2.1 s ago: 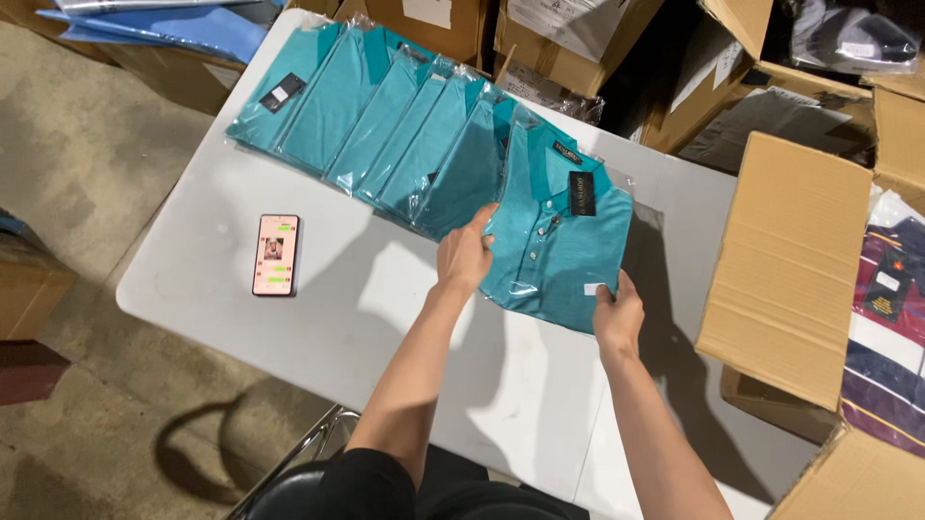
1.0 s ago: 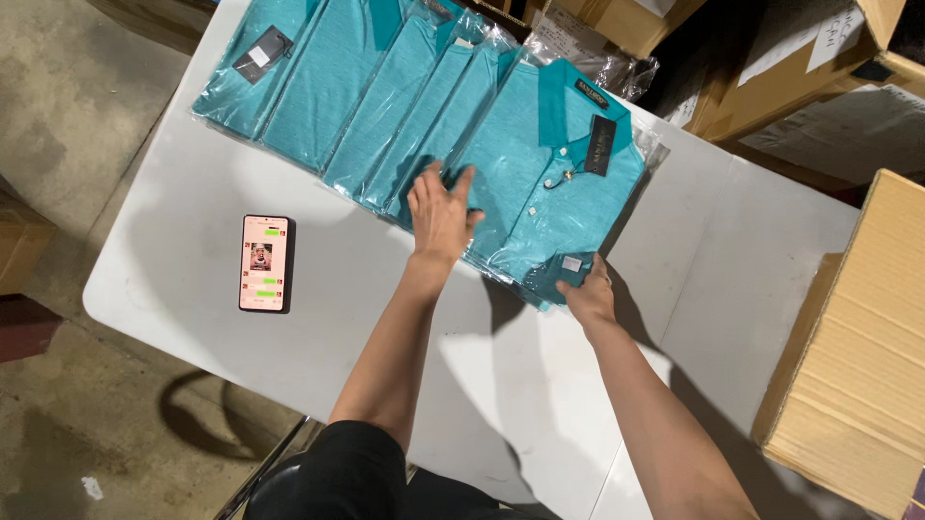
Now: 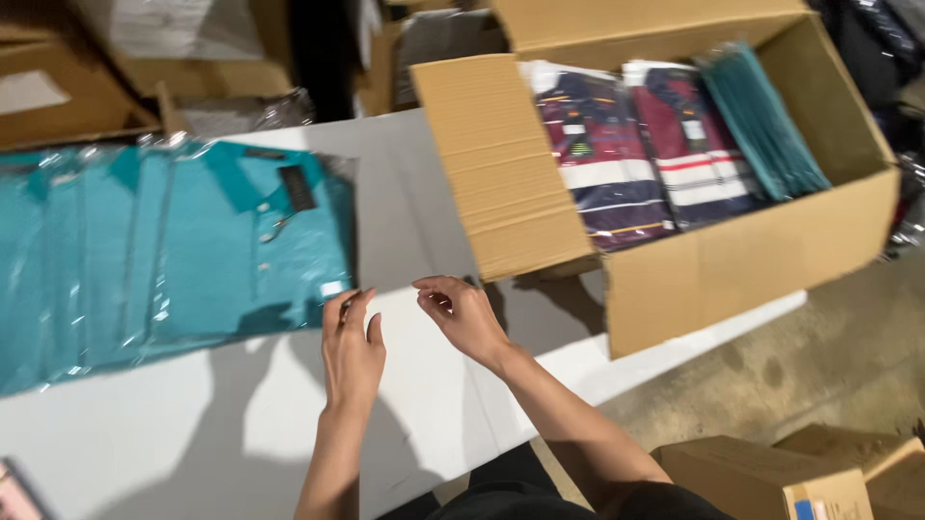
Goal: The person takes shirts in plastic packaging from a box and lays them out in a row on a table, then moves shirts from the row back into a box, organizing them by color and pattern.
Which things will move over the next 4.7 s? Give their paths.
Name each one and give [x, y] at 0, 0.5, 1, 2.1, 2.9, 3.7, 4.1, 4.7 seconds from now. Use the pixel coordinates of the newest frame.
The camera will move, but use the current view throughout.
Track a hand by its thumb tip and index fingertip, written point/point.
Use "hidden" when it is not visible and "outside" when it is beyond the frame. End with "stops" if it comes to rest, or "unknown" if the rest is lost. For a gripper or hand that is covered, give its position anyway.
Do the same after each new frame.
teal polo shirt in plastic bag: hidden hidden [768, 123] [736, 130] [636, 154] [633, 152] [665, 123] [617, 182]
left hand: [378, 317]/[372, 290] [603, 278]/[617, 258] [687, 270]/[682, 226] [744, 156]/[674, 152] [631, 183]/[602, 159] [626, 201]/[600, 167] [633, 196]/[626, 146] [600, 257]/[577, 206]
right hand: [425, 302]/[419, 284] [675, 235]/[669, 221] [768, 181]/[795, 160] [728, 202]/[720, 198] [685, 174]/[692, 165] [675, 175]/[692, 165] [707, 143]/[726, 133] [662, 191]/[684, 183]

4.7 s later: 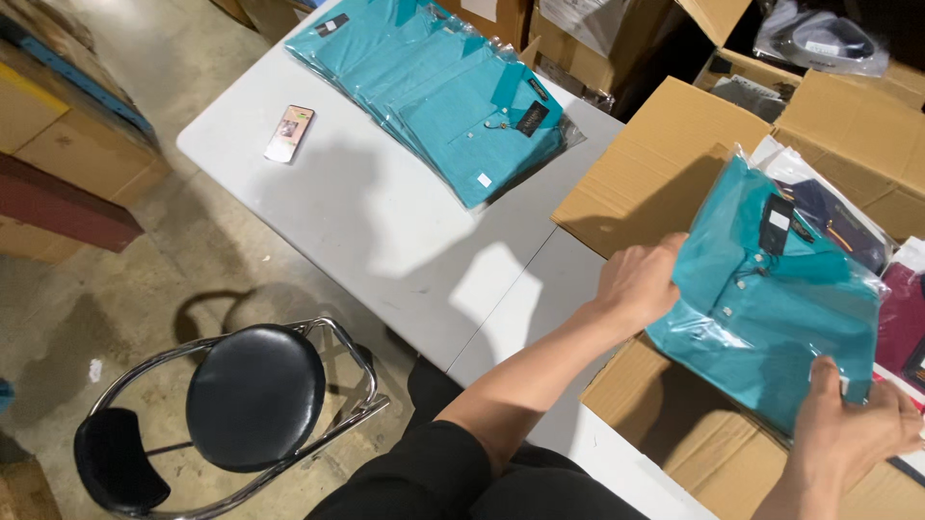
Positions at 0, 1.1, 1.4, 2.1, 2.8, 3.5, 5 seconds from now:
teal polo shirt in plastic bag: [769, 296] [511, 148] [514, 144] [507, 130] [525, 148] [495, 124] [495, 124]
teal polo shirt in plastic bag: hidden [650, 202] [650, 202] [650, 202] [650, 202] [650, 202] [803, 300]
left hand: [654, 283]/[681, 233] [451, 129]/[460, 112] [452, 145]/[440, 114] [449, 141]/[428, 114] [427, 130]/[420, 123] [436, 149]/[434, 130] [680, 293]/[705, 251]
right hand: [822, 361]/[868, 387] [519, 205]/[530, 214] [500, 194]/[529, 206] [466, 214]/[483, 170] [495, 228]/[492, 191] [491, 211]/[505, 175] [817, 392]/[868, 385]

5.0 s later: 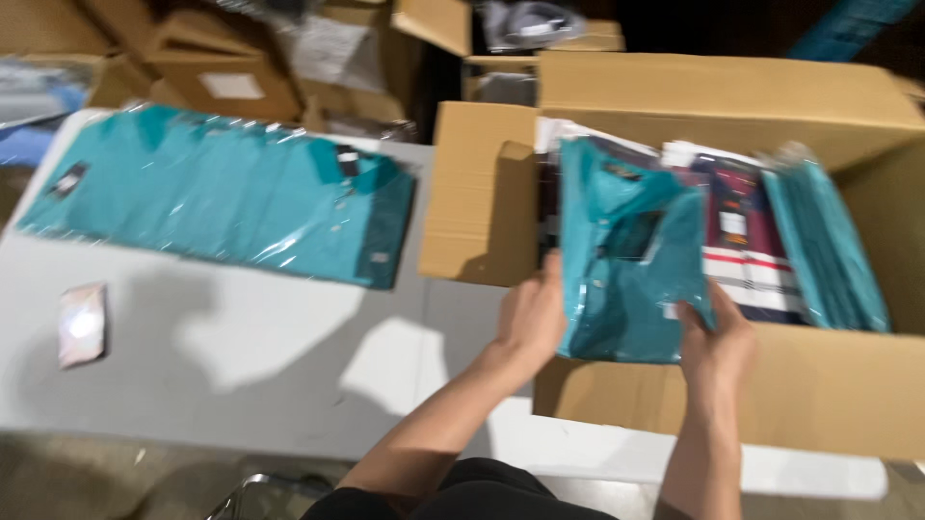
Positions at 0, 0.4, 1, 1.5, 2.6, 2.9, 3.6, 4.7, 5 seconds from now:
teal polo shirt in plastic bag: [632, 253] [510, 214] [293, 220] [336, 219] [355, 208] [347, 206] [358, 217] stops
wrinkled teal shirt in plastic bag with white strip: hidden hidden hidden hidden hidden hidden hidden [854, 244] [875, 224]
left hand: [551, 296]/[548, 249] [445, 297]/[437, 220] [249, 276]/[245, 230] [288, 248]/[279, 225] [301, 254]/[301, 239] [319, 249]/[319, 229] [360, 273]/[373, 258] [669, 360]/[680, 316] [695, 336]/[660, 290]
right hand: [677, 307]/[700, 281] [575, 273]/[593, 245] [363, 272]/[390, 239] [396, 273]/[424, 256] [361, 293]/[374, 252] [354, 295]/[369, 253] [383, 288]/[390, 312] [857, 317]/[841, 312] [845, 273]/[841, 267]

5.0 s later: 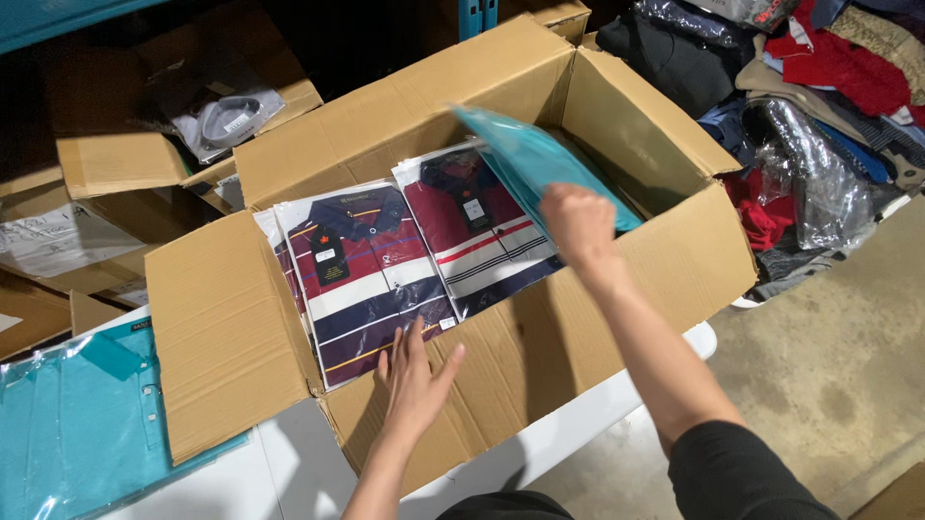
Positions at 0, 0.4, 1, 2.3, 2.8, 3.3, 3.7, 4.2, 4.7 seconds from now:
wrinkled teal shirt in plastic bag with white strip: [542, 166] [369, 277] [364, 280] [284, 285] [251, 324] [216, 380] stops
wrinkled teal shirt in plastic bag: hidden [566, 183] [542, 175] [391, 255] [362, 287] [382, 295] [340, 320] [131, 438] [37, 486]
left hand: [459, 349]/[424, 318] [382, 335]/[364, 325] [376, 334]/[336, 334] [375, 308]/[351, 303] [324, 345]/[304, 337] [337, 353]/[312, 352] [310, 415]/[269, 366] outside/[70, 492] outside
right hand: [559, 210]/[553, 208] [451, 294]/[454, 287] [597, 194]/[592, 195] [398, 326]/[400, 314] [441, 290]/[473, 271] [466, 278]/[459, 251] [445, 302]/[440, 265] [283, 408]/[287, 370] [185, 453]/[191, 419]

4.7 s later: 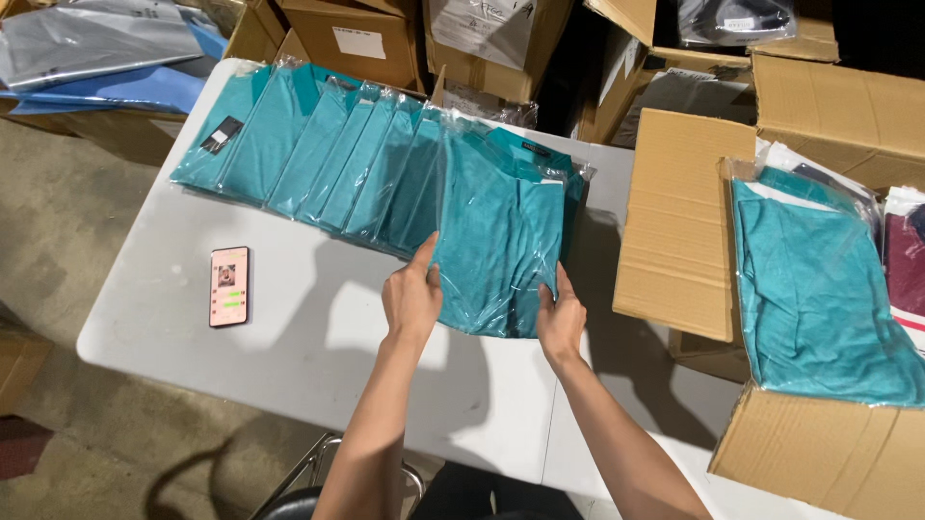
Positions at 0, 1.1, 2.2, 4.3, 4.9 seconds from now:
wrinkled teal shirt in plastic bag: [499, 238] [533, 198] [525, 219] stops
left hand: [432, 270]/[437, 237] [486, 271]/[502, 250] [274, 352]/[234, 319] unknown
right hand: [548, 287]/[562, 263] [535, 298]/[520, 270] [441, 417]/[439, 403] [442, 462]/[439, 444] [672, 456]/[673, 433]

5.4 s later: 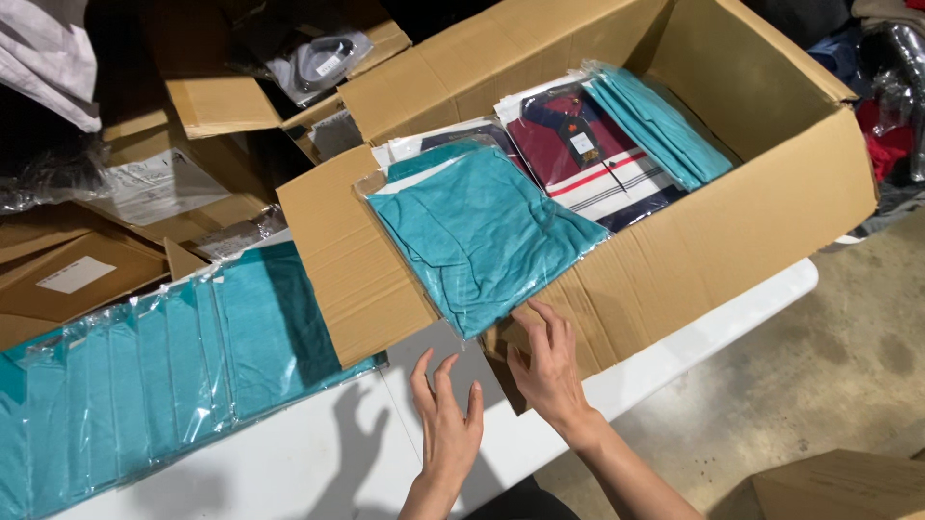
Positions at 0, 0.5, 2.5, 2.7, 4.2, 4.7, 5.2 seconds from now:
wrinkled teal shirt in plastic bag with white strip: [481, 234] [481, 231] [502, 236] [504, 232] [275, 357] [328, 303] [331, 297]
left hand: [474, 385]/[456, 359] [469, 350]/[446, 327] [488, 297]/[449, 277] [491, 298]/[453, 270] [219, 448]/[178, 401] [302, 383]/[265, 348] [296, 390]/[274, 346]
right hand: [521, 342]/[517, 314] [517, 324]/[490, 285] unknown

